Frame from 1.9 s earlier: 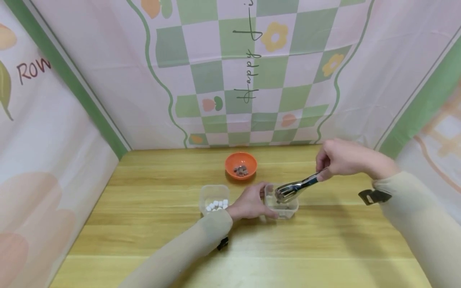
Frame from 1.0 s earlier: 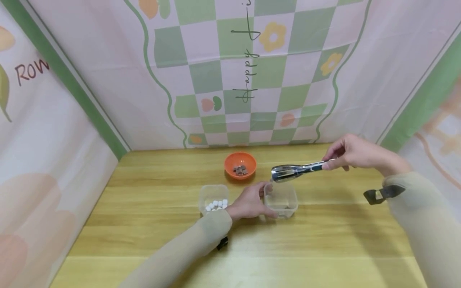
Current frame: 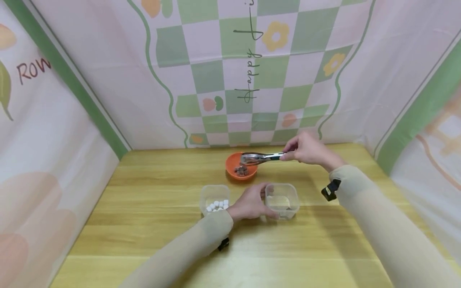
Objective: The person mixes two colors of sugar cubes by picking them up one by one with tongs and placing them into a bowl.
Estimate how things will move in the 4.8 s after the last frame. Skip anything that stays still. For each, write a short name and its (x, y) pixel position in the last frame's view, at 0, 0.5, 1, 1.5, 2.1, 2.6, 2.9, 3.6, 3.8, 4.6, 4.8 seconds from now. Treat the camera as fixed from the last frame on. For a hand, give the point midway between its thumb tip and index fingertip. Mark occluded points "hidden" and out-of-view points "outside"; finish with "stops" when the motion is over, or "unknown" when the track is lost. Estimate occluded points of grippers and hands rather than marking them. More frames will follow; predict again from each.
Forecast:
metal tongs: (267, 157) (268, 158) (295, 167) (304, 183) (299, 190) (296, 194) (295, 195) (296, 195) (298, 191) (309, 177) (306, 170)
brown sugar cube: hidden hidden hidden hidden hidden hidden hidden (279, 204) (279, 202) (282, 187) (280, 178)
right hand: (291, 158) (292, 158) (321, 166) (333, 179) (327, 184) (321, 188) (318, 191) (322, 189) (325, 186) (338, 174) (336, 168)

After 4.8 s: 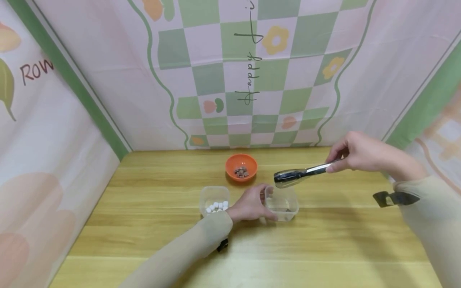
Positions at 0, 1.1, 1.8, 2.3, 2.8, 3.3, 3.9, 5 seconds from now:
metal tongs: (305, 172) (261, 158) (270, 158) (299, 172) (295, 189) (291, 193) (290, 197) (297, 183)
brown sugar cube: (279, 180) (242, 165) (242, 169) hidden hidden hidden hidden hidden
brown sugar cube: hidden hidden hidden hidden hidden hidden (282, 209) (278, 195)
right hand: (335, 170) (287, 155) (295, 157) (325, 167) (318, 177) (307, 176) (304, 178) (324, 175)

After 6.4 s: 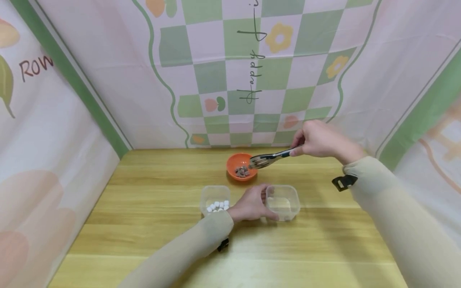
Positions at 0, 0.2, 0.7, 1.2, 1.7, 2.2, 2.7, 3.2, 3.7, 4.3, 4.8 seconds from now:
metal tongs: (272, 157) (267, 157) (274, 157) (299, 166) (303, 187) (300, 193) (299, 194) (297, 194) (293, 198) (295, 198) (298, 196)
brown sugar cube: (253, 166) (248, 165) (245, 171) hidden hidden hidden hidden hidden hidden hidden hidden
right hand: (301, 154) (295, 155) (297, 154) (324, 164) (327, 182) (324, 186) (321, 188) (317, 189) (312, 193) (318, 192) (323, 189)

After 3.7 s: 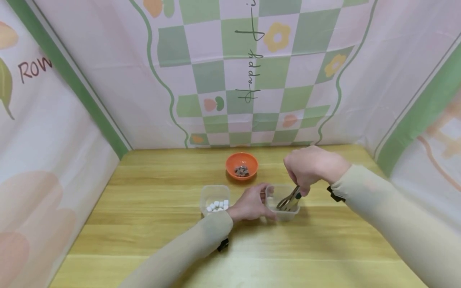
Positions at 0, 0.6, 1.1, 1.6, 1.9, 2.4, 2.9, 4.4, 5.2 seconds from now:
metal tongs: (292, 197) (294, 197) (297, 194) (302, 194) (308, 192) (311, 181) (281, 162) (287, 160) (296, 169)
brown sugar cube: hidden (282, 208) (280, 206) (280, 205) (281, 201) (280, 188) (257, 166) (244, 170) hidden
left hand: (286, 203) (286, 203) (286, 203) (286, 204) (286, 203) (286, 204) (286, 202) (287, 202) (271, 185)
right hand: (311, 191) (317, 190) (321, 187) (329, 191) (334, 191) (341, 181) (310, 162) (304, 164) (314, 182)

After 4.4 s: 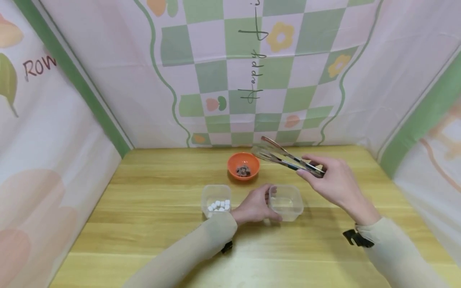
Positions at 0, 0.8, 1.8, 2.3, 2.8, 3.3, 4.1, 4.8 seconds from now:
metal tongs: (290, 160) (298, 169) (262, 192) (251, 189) (245, 186) (237, 191) (232, 196) (230, 197)
left hand: (289, 203) (273, 186) (212, 196) (219, 199) stops
right hand: (307, 165) (317, 183) (282, 197) (271, 193) (263, 188) (258, 197) (253, 201) (252, 201)

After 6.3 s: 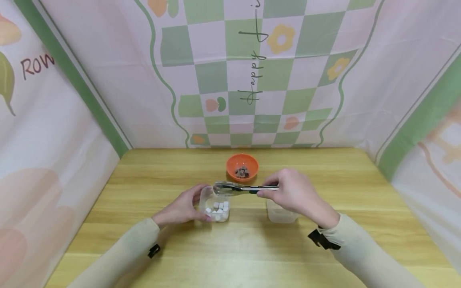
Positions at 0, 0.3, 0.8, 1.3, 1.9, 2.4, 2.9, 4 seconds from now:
metal tongs: (247, 190) (254, 178) (264, 167) (265, 163) (264, 163) (263, 162) (255, 172) (237, 194)
white sugar cube: (217, 192) (223, 179) (235, 166) (239, 163) (238, 164) stops
right hand: (269, 195) (277, 185) (286, 173) (286, 169) (283, 169) (282, 168) (276, 179) (258, 199)

